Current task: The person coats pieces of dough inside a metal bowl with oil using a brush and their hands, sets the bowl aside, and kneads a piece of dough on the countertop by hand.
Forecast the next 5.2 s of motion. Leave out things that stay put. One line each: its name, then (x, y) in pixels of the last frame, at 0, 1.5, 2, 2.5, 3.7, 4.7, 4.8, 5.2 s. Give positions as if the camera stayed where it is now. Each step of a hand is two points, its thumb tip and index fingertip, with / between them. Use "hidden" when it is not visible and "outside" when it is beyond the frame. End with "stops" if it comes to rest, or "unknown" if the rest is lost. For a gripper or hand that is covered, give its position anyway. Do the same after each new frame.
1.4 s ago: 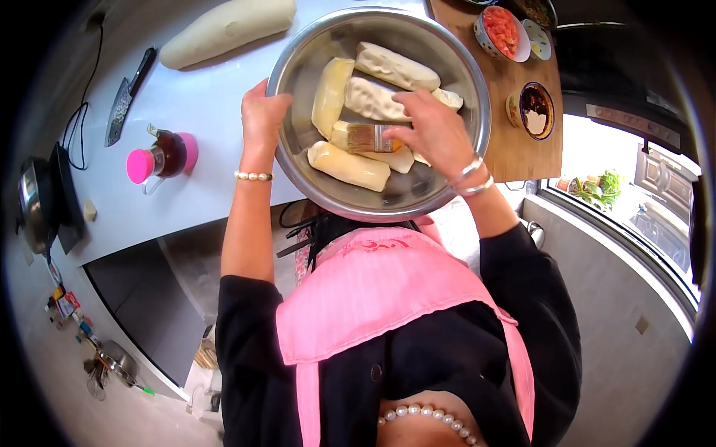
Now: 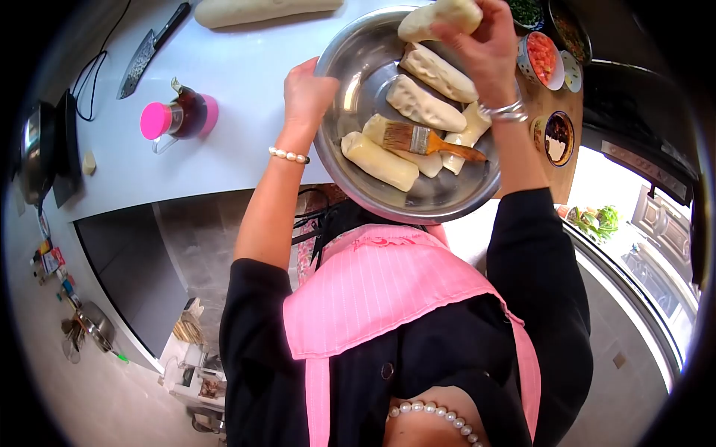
wide shallow steel bowl: (412, 116) (426, 117) (426, 117) (424, 123) (446, 134) (408, 117) stops
wooden-handled pastry brush: (427, 142) (450, 122) (308, 97) (325, 85) (467, 181) (456, 116) (506, 127) (471, 83)
small dough roll: (440, 19) (401, 77) stops
small dough roll: (465, 136) (465, 136) (465, 144) (464, 164) (460, 119) stops
left hand: (330, 80)/(334, 66) (424, 167)/(429, 151) (312, 105)/(316, 87) (325, 94)/(318, 80) (460, 186)/(463, 199) (320, 112)/(318, 93) stops
right hand: (427, 31)/outside (468, 166)/(475, 154) (478, 131)/(473, 123) (489, 159)/(481, 144) (469, 170)/(467, 152) (444, 114)/(449, 107) (488, 116)/(493, 111) (458, 76)/(470, 72)

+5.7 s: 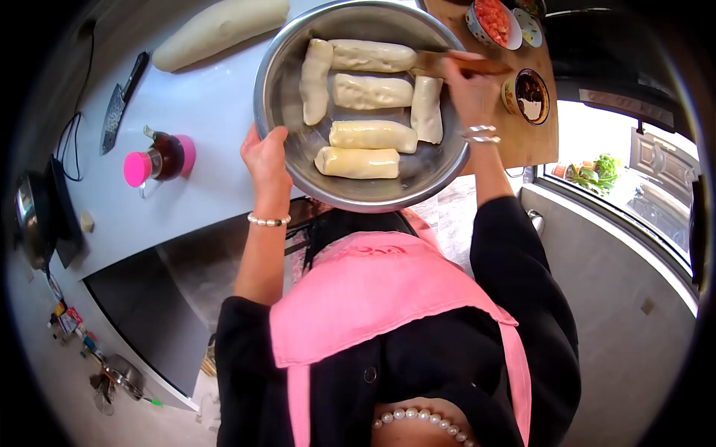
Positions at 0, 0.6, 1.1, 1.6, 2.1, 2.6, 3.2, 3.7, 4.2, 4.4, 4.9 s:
wooden-handled pastry brush: (456, 66) (253, 160) (250, 133) (246, 133) (246, 133) (246, 133) (247, 135) (253, 133) stops
small dough roll: (373, 135) (373, 135) (364, 134) (353, 134) (353, 127) (351, 135) (362, 117) stops
small dough roll: (357, 162) (357, 162) (357, 162) (357, 162) (357, 162) (357, 162) (340, 160) (436, 143) (357, 144) (352, 142) (357, 150)
left hand: (281, 129)/(277, 112) (266, 152)/(273, 137) (274, 124)/(267, 123) (270, 123)/(260, 123) (273, 126)/(263, 124) (272, 124)/(262, 126) (272, 125)/(262, 127) (278, 127)/(265, 123) stops
right hand: (440, 59)/(446, 53) (410, 141)/(402, 115) (403, 142)/(394, 124) (376, 141)/(364, 113) (376, 130)/(377, 95) (355, 142)/(342, 120) (345, 171)/(335, 141) (434, 154)/(440, 114) (398, 156)/(389, 137) (365, 161)/(347, 136) (380, 142)/(368, 125)

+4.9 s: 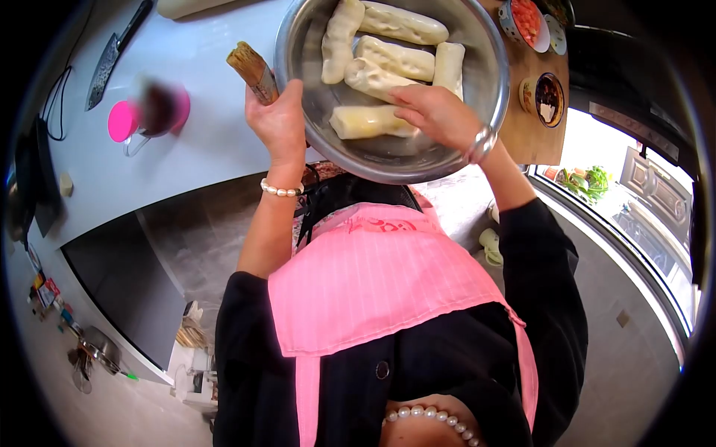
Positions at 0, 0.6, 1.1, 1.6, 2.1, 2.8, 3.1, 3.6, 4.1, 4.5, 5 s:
wide shallow steel bowl: (392, 78) (392, 78) (395, 75) (384, 71) (392, 58) (117, 341) (86, 341) (63, 316) (65, 300) stops
wooden-handled pastry brush: (264, 86) (265, 85) (265, 84) (232, 96) (200, 136) (138, 394) (112, 379) (96, 355) (86, 337) (126, 379) (132, 382)
deep steel basin: (100, 348) (100, 348) (100, 348) (100, 348) (100, 348) (100, 348) (100, 348) (100, 348) (100, 348) (103, 345) (108, 364)
left hand: (294, 83)/(281, 79) (295, 80)/(282, 74) (295, 80)/(283, 75) (277, 88)/(257, 71) (254, 108)/(225, 77) (132, 377)/(124, 373) (106, 366)/(106, 366) (82, 342)/(83, 343) (85, 328)/(85, 328) (125, 367)/(124, 368) (133, 374)/(133, 374)
right hand: (401, 117)/(391, 97) (382, 139)/(378, 125) (395, 110)/(391, 89) (519, 82)/(524, 90) (493, 79)/(490, 86) (90, 305)/(106, 294) (59, 309)/(63, 298) (45, 286)/(47, 279) (46, 263)/(48, 256) (100, 351)/(98, 361) (100, 383)/(97, 374)

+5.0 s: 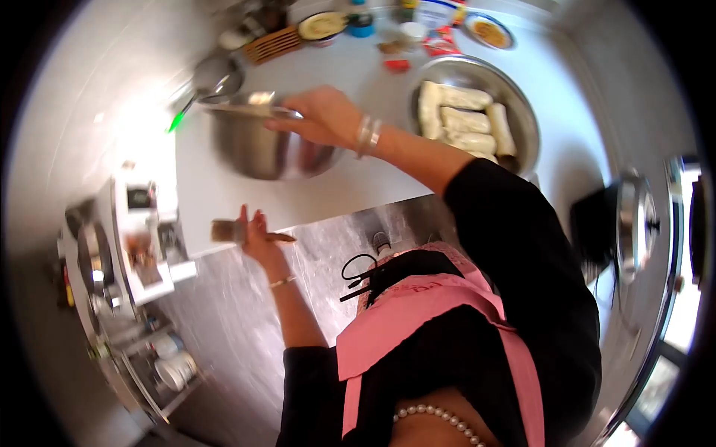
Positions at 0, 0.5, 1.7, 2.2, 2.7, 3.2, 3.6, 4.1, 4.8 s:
wooden-handled pastry brush: (248, 234) (328, 116) (399, 113) (552, 232) (571, 324) (569, 291) (574, 295) stops
deep steel basin: (272, 136) (442, 75) (470, 109) (476, 105) stops
oil bottle with pink lid: (572, 396) (572, 396) (572, 396) (572, 396) (572, 396) (572, 396) (572, 396) (573, 394) (618, 322)
left hand: (253, 219)/(243, 208) (332, 107)/(322, 91) (406, 118)/(407, 102) (543, 247)/(556, 236) (557, 315)/(559, 302) (563, 298)/(568, 297) (569, 312)/(574, 314) (573, 359)/(575, 359) (577, 339)/(580, 339)
right hand: (271, 127)/(295, 119) (559, 121)/(536, 104) (531, 161)/(529, 172) (527, 265)/(533, 256) (561, 321)/(553, 324) (563, 287)/(560, 290) (568, 383)/(564, 387) (570, 399)/(564, 397) (620, 330)/(615, 330)

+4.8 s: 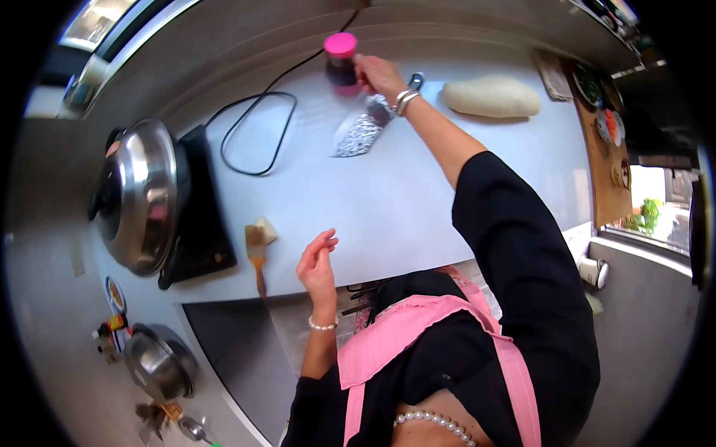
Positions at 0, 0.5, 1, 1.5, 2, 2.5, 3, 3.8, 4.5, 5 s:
large dough log: (491, 96) (494, 98) (513, 114) (519, 197) (496, 211) (492, 197) (501, 224) (483, 181) (479, 180) (491, 206)
left hand: (323, 245)/(326, 233) (447, 133)/(452, 109) (477, 114)/(488, 106) (481, 175)/(484, 172) (483, 180)/(481, 172) (489, 166)/(481, 169) (490, 204)/(491, 200) (461, 138)/(457, 134) (442, 152)/(440, 154) (488, 195)/(491, 189)
right hand: (355, 55)/(356, 72) (506, 89)/(501, 68) (534, 125)/(532, 112) (541, 148)/(534, 146) (487, 185)/(489, 194) (491, 166)/(490, 170) (494, 209)/(493, 207) (475, 133)/(473, 142) (452, 154)/(453, 158) (510, 196)/(511, 194)

